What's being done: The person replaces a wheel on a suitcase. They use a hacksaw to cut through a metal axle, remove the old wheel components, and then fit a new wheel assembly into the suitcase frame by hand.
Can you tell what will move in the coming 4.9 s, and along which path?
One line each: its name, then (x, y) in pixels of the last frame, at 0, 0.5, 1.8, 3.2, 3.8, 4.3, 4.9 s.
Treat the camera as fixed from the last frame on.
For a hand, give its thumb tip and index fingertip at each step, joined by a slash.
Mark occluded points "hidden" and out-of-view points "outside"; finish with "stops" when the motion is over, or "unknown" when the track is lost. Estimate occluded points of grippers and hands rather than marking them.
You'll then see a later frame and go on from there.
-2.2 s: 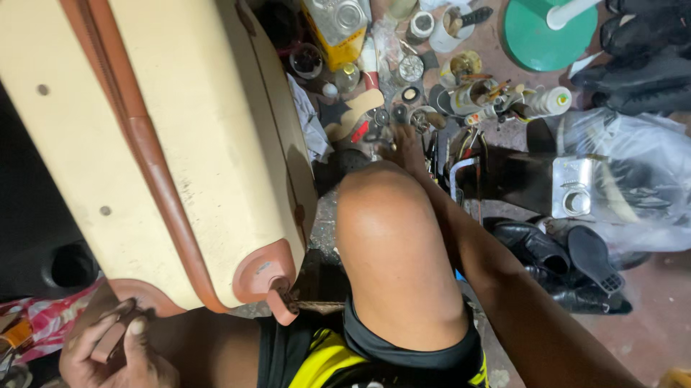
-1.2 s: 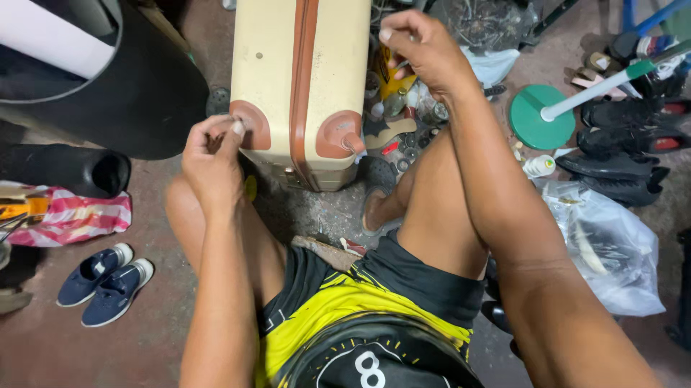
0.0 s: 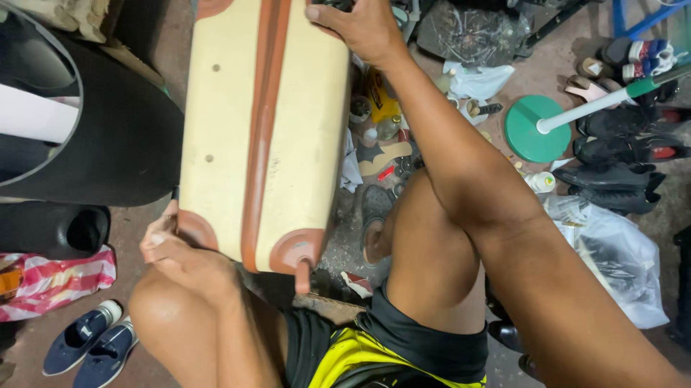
cream suitcase with brown trim: (265, 129) (257, 125) (259, 124) (251, 128) (248, 120) (252, 118) (247, 124)
left hand: (155, 235)/(175, 213) (55, 179)/(109, 163) outside (181, 164)/(165, 143) (265, 260)/(243, 224) (279, 272)/(267, 236) (291, 263)/(268, 244)
right hand: (313, 5)/(328, 2) outside (277, 252)/(307, 220) (250, 290)/(266, 233) (279, 270)/(268, 219) (304, 248)/(286, 221) (296, 252)/(300, 232)

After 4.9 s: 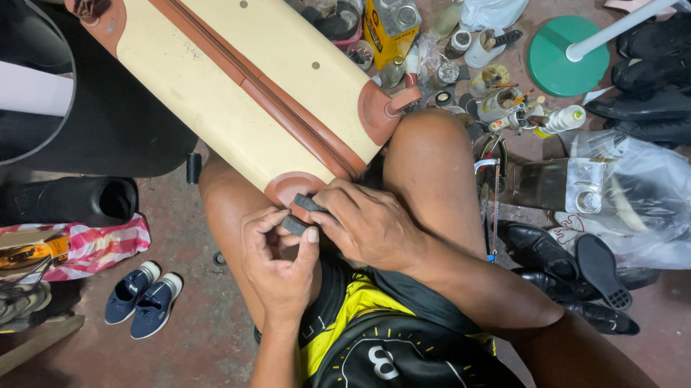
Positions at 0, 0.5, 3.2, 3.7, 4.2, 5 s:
cream suitcase with brown trim: (248, 86) (258, 83) (297, 138) (276, 105) (274, 104) (270, 87)
blue-handled hacksaw: (487, 210) (487, 210) (487, 210) (506, 221) stops
left hand: (313, 229)/(287, 213) (310, 231)/(288, 213) (304, 238)/(278, 209) (294, 257)/(267, 227) (291, 260)/(273, 234) (295, 244)/(270, 225)
right hand: (318, 219)/(320, 199) (315, 233)/(328, 213) (474, 229)/(475, 234) (472, 273)/(486, 271) (463, 280)/(494, 266) (485, 276)/(505, 273)

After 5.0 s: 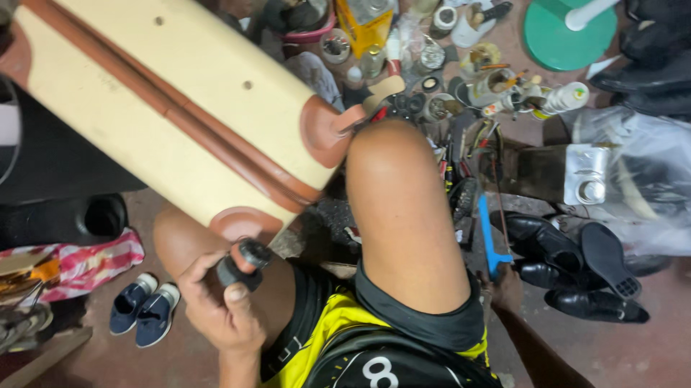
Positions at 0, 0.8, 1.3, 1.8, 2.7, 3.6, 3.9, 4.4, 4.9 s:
cream suitcase with brown trim: (189, 108) (140, 149) (154, 143) (147, 140) (185, 142) (164, 159) (169, 158) (168, 155) (168, 162)
blue-handled hacksaw: (491, 210) (575, 166) (277, 230) (227, 232) hidden (222, 233) (280, 255) (184, 210) (258, 224)
left hand: (234, 286)/(215, 258) (241, 296)/(207, 268) (221, 287)/(213, 269) (209, 281)/(198, 264) (254, 263)/(236, 252) (219, 272)/(214, 264) (210, 267)/(214, 258) (224, 261)/(217, 255) (204, 262)/(223, 252)
right hand: (476, 263)/(498, 258) (557, 292)/(543, 295) (433, 352)/(438, 347) (376, 337)/(376, 335) unknown

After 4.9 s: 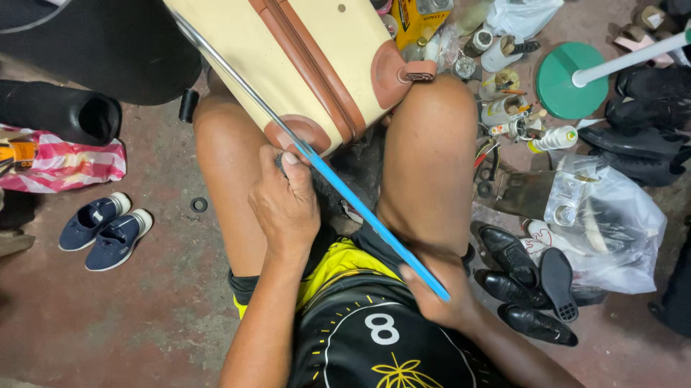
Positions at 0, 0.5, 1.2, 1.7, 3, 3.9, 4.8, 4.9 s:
cream suitcase with brown trim: (297, 54) (299, 59) (303, 68) (307, 66) (299, 67) (311, 66) (306, 95) (317, 83)
blue-handled hacksaw: (313, 160) (272, 103) (304, 156) (269, 106) (283, 139) (276, 111) (281, 141) (292, 125)
left hand: (293, 154)/(294, 162) (297, 151)/(298, 157) (295, 153)/(294, 158) (305, 154)/(295, 160) (295, 146)/(292, 146) stops
right hand: (403, 265)/(411, 269) (366, 218)/(369, 221) (405, 263)/(412, 270) (359, 203)/(365, 215) (374, 238)/(380, 246) (361, 221)/(369, 231) (362, 232)/(371, 242) (368, 236)/(371, 242)

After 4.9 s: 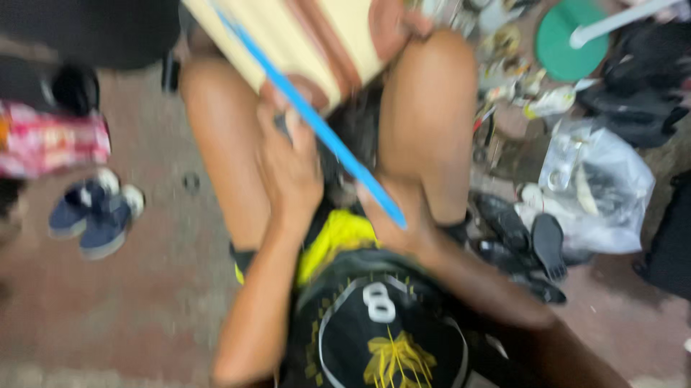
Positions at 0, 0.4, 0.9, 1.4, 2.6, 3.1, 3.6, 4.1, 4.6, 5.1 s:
cream suitcase with brown trim: (308, 38) (298, 52) (305, 40) (300, 32) (288, 22) (291, 34) (281, 33) (272, 34) (282, 27) (281, 26)
blue-handled hacksaw: (281, 88) (261, 85) (262, 66) (255, 61) (246, 71) (278, 99) (279, 106) (266, 102) (263, 94) (263, 74)
left hand: (296, 124)/(278, 109) (297, 119)/(288, 115) (298, 123)/(285, 119) (294, 117)/(278, 113) (289, 115)/(277, 117) (291, 115)/(282, 118) (290, 112)/(279, 114) (287, 112)/(275, 104) (289, 107)/(279, 100) (289, 101)/(277, 91)
right hand: (368, 209)/(370, 215) (352, 189)/(364, 202) (352, 182)/(367, 197) (352, 187)/(368, 201) (347, 178)/(361, 193) (377, 209)/(386, 219) (375, 205)/(383, 217) (372, 202)/(382, 214) (366, 194)/(376, 204) (366, 184)/(377, 196)

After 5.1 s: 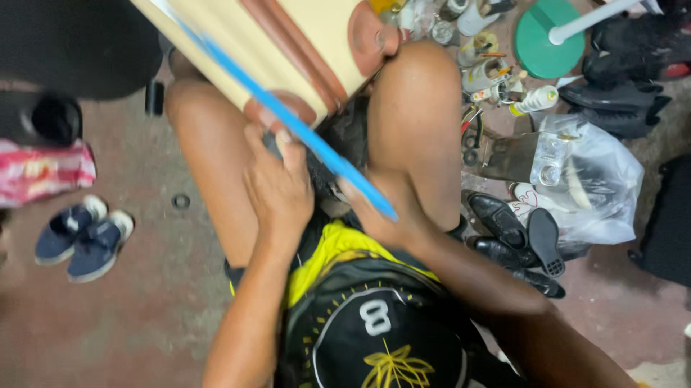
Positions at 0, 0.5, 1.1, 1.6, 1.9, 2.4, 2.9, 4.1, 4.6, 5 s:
cream suitcase with brown trim: (270, 45) (279, 46) (273, 32) (280, 35) (274, 39) (272, 44) (257, 39) (270, 36) (274, 24) (260, 31)
blue-handled hacksaw: (254, 92) (261, 108) (257, 79) (272, 85) (307, 131) (296, 129) (292, 133) (347, 177) (339, 148) (297, 112)
right hand: (359, 196)/(370, 208) (369, 212)/(378, 225) (353, 198)/(364, 211) (365, 201)/(378, 217) (390, 233)/(403, 248) (383, 227)/(393, 236) (385, 226)/(397, 241) (412, 257)/(425, 272) (407, 248)/(421, 262) (382, 220)/(397, 232)

